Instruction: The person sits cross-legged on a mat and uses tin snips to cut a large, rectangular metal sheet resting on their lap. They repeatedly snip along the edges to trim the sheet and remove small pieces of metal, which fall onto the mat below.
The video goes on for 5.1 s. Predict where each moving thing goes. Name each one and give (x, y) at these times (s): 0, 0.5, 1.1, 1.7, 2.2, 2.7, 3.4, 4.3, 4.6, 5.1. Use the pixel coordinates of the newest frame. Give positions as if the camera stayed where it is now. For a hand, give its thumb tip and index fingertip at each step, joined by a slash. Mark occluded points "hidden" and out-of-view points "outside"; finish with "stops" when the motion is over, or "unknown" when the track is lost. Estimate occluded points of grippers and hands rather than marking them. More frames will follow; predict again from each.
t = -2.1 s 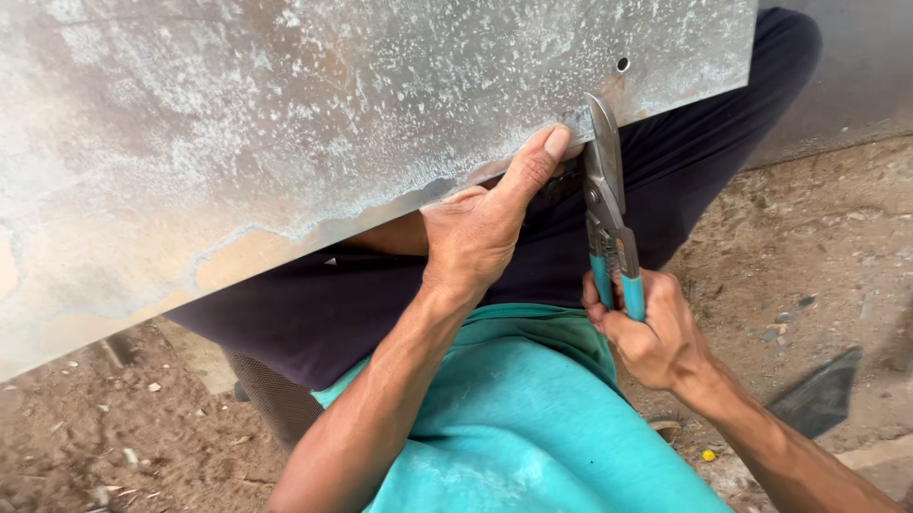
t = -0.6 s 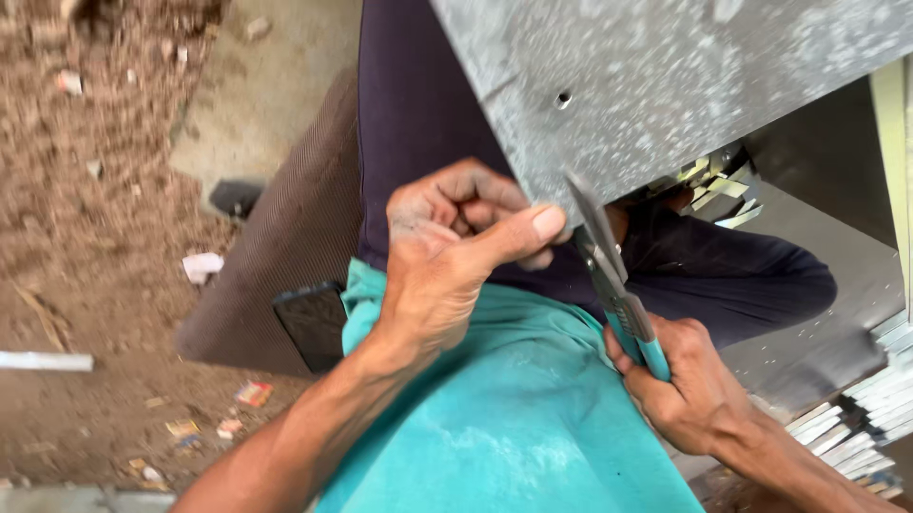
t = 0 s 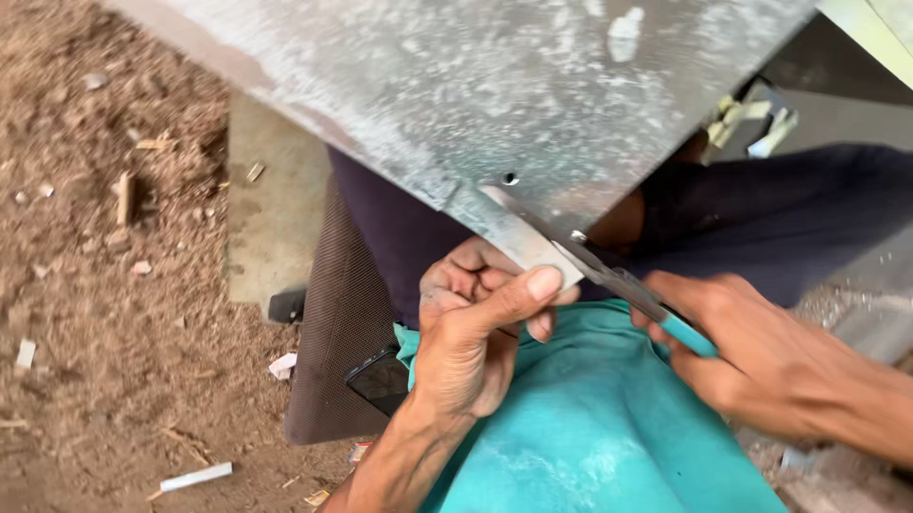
large galvanized metal sheet: (499, 78) (511, 24) outside outside outside outside outside outside outside (322, 51)
tin snips with teal handles: (606, 274) (588, 245) (720, 230) (609, 220) (577, 176) (600, 147) (719, 137) (705, 182) (614, 230) (584, 172)
narrow metal offcut strip: (511, 235) (497, 255) (383, 160) hidden hidden hidden hidden hidden hidden hidden
left hand: (546, 280)/(533, 274) (506, 299)/(487, 289) (407, 202)/(415, 185) (298, 239)/(310, 174) (271, 252)/(267, 170) (279, 135)/(308, 143) (725, 16)/(726, 5) (596, 94)/(588, 76) (224, 167)/(237, 120) (292, 206)/(315, 175)
right hand: (666, 341)/(658, 313) (664, 333)/(644, 300) (688, 297)/(679, 278) (683, 314)/(625, 274) (679, 282)/(630, 240) (726, 224)/(678, 208) (674, 247)/(645, 184) (714, 248)/(721, 222) (638, 299)/(625, 293) (654, 290)/(594, 245)

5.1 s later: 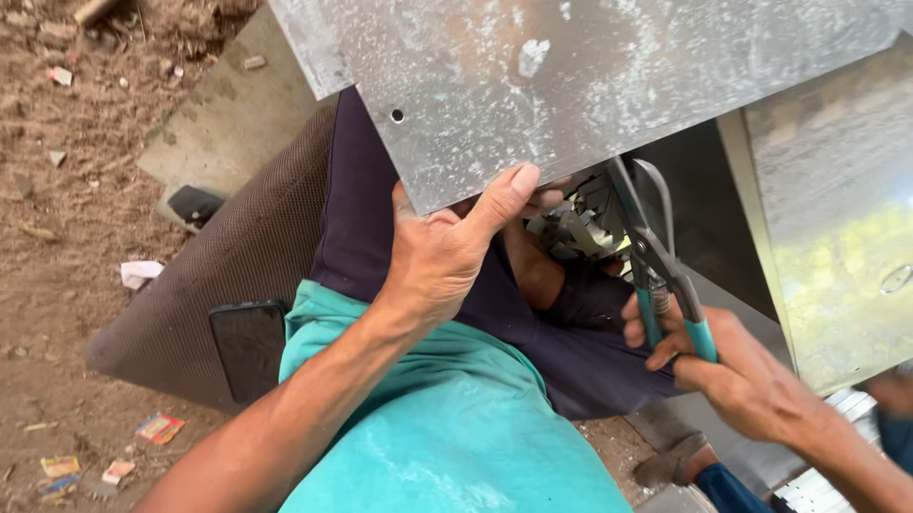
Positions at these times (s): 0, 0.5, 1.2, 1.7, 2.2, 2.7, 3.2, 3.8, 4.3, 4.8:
large galvanized metal sheet: (571, 71) (567, 102) (561, 112) (529, 116) (548, 130) (516, 130) (543, 115) (597, 34) outside outside
tin snips with teal handles: (656, 259) (661, 270) (641, 264) (612, 259) (631, 278) (553, 288) (534, 276) (542, 250) (544, 301) (546, 336)
left hand: (529, 178)/(533, 161) (537, 196)/(545, 178) (542, 193)/(546, 178) (537, 196)/(535, 197) (536, 194)/(534, 195) (542, 189)/(537, 191) (490, 180)/(485, 151) outside (709, 360)/(717, 346) outside
right hand: (684, 368)/(634, 317) (701, 375)/(671, 330) (670, 367)/(632, 327) (612, 339)/(606, 334) (670, 354)/(659, 343) (525, 365)/(527, 352) (546, 366)/(527, 332) (576, 336)/(566, 322) (595, 309)/(580, 297) (743, 297)/(691, 257)

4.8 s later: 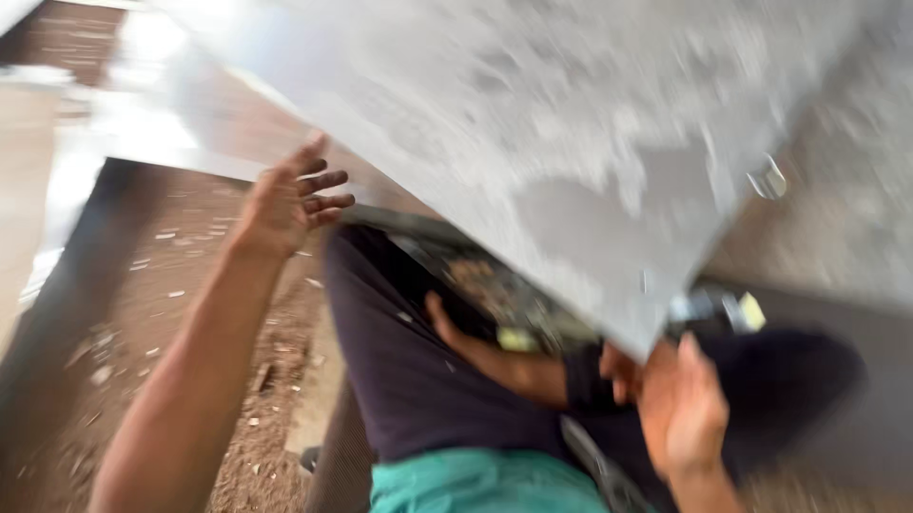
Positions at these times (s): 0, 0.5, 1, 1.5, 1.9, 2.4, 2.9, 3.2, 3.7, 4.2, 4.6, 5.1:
large galvanized metal sheet: (542, 121) (537, 171) (581, 200) (575, 196) (588, 194) (594, 197) (598, 211) (596, 226) (650, 285) (463, 282) (450, 288) (486, 238)
tin snips with teal handles: (606, 470) (606, 470) (606, 470) (606, 470) (606, 470) (606, 470) (606, 470) (606, 470) (631, 505) (583, 427) (570, 399) (641, 367)
small dark flat marking template: hidden hidden (774, 427) (768, 371) (746, 365) (819, 415) (746, 410) (710, 407) (702, 369) stops
left hand: (321, 136)/(325, 155) (437, 150)/(430, 174) (628, 347)/(706, 287) (599, 331)/(709, 272) (634, 334)/(730, 283) (650, 287)/(729, 291) (646, 322)/(734, 295) (667, 359)/(730, 330) (655, 331)/(651, 329) (455, 376)/(458, 339) (452, 366)/(453, 327) (521, 307)/(524, 307)
right hand: (695, 343)/(624, 335) (632, 391)/(638, 364) (790, 410)/(803, 404) (795, 348)/(809, 344) (775, 341)/(775, 350) (883, 412)/(858, 385) (735, 352)/(747, 346) (767, 397)/(782, 388) outside outside/(585, 472) (617, 479)/(596, 457) (656, 457)/(634, 432)

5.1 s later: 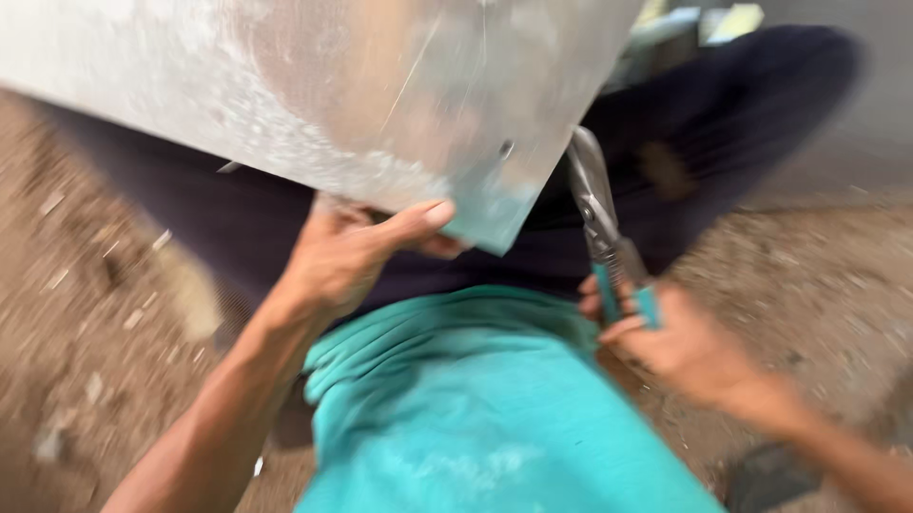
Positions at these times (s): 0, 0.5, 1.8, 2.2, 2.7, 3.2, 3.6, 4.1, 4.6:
large galvanized metal sheet: (357, 86) (443, 57) outside outside outside outside outside outside outside
tin snips with teal handles: (606, 235) (603, 229) (632, 162) (666, 242) (617, 254) (642, 243) (668, 199) (691, 179) (675, 213)
narrow metal offcut strip: hidden hidden (729, 42) (729, 42) (753, 44) hidden hidden hidden hidden
left hand: (443, 210)/(446, 202) (591, 145)/(586, 135) (603, 166)/(601, 160) (644, 144)/(629, 107) (673, 147)/(638, 87) (619, 171)/(587, 95) (719, 81)/(705, 72) (731, 102)/(722, 94) (720, 92)/(705, 125)
right hand: (624, 341)/(594, 307) (575, 336)/(550, 272) (594, 256)/(579, 246) (653, 300)/(645, 292) (611, 309)/(605, 303) (624, 306)/(615, 298) (620, 289)/(592, 233) (629, 263)/(614, 240) (605, 299)/(591, 281)

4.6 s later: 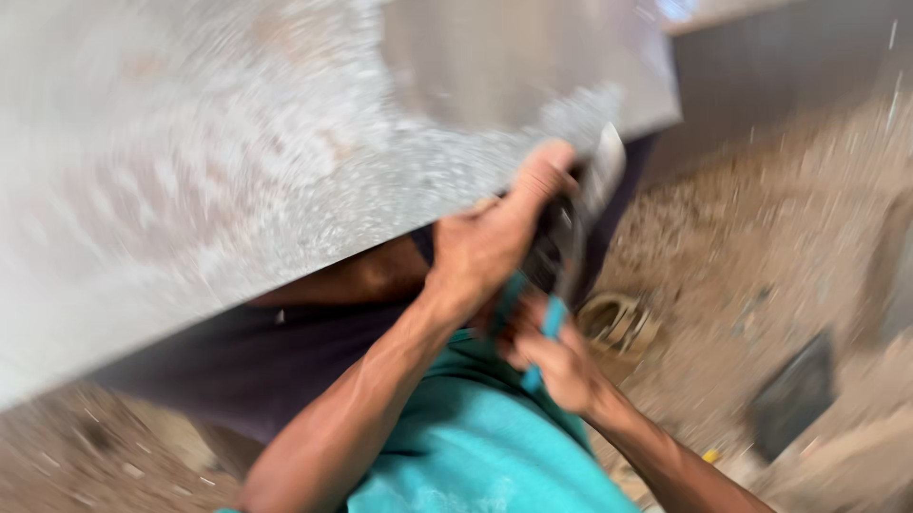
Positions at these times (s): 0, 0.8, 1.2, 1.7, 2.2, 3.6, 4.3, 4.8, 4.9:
large galvanized metal sheet: (271, 135) (48, 336) (32, 341) (95, 266) (125, 198) (151, 197) (162, 183) stops
tin snips with teal handles: (564, 249) (383, 357) (373, 371) (445, 353) (469, 260) (495, 236) (546, 214) (553, 206) (536, 219)
short metal offcut piece: hidden (159, 411) (181, 412) hidden hidden hidden hidden hidden hidden
left hand: (545, 162)/(550, 183) (168, 428)/(147, 369) (189, 432)/(182, 384) (202, 425)/(195, 398) (340, 217)/(357, 194) (364, 186)/(377, 164) (377, 184)/(396, 165) (397, 185)/(405, 175) (403, 186)/(407, 175)
right hand: (525, 341)/(509, 327) (441, 429)/(397, 382) (423, 433)/(412, 418) (486, 399)/(467, 377) (473, 361)/(446, 327) (508, 365)/(480, 318) (575, 307)/(550, 276) (611, 290)/(604, 288) (568, 320)/(553, 304)

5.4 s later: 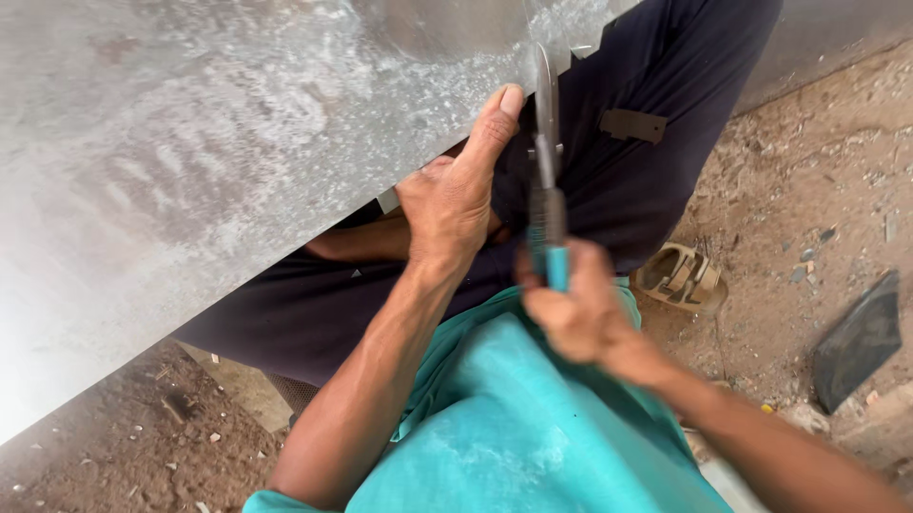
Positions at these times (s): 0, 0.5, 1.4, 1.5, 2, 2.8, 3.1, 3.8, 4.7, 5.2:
large galvanized metal sheet: (228, 135) outside outside outside outside (20, 122) (69, 142) (101, 117) (61, 163) (130, 171)
tin snips with teal handles: (548, 178) (633, 237) (579, 225) (571, 220) (578, 221) (531, 236) (446, 212) (476, 166) (553, 90) (595, 158)
left hand: (503, 109)/(494, 93) (629, 75)/(613, 67) (584, 83)/(570, 69) (625, 49)/(597, 75) (615, 40)/(608, 57) (165, 212)/(201, 188) (191, 214)/(241, 185) (229, 178)/(254, 154) (342, 54)/(352, 30) (466, 76)/(474, 47)
right hand: (543, 293)/(538, 273) (632, 289)/(631, 288) (585, 260)/(591, 251) (587, 264)/(595, 253) (606, 278)/(611, 272) (572, 300)/(545, 282) (512, 306)/(475, 273) (539, 233)/(540, 222) (606, 178)/(618, 151) (586, 263)/(569, 253)

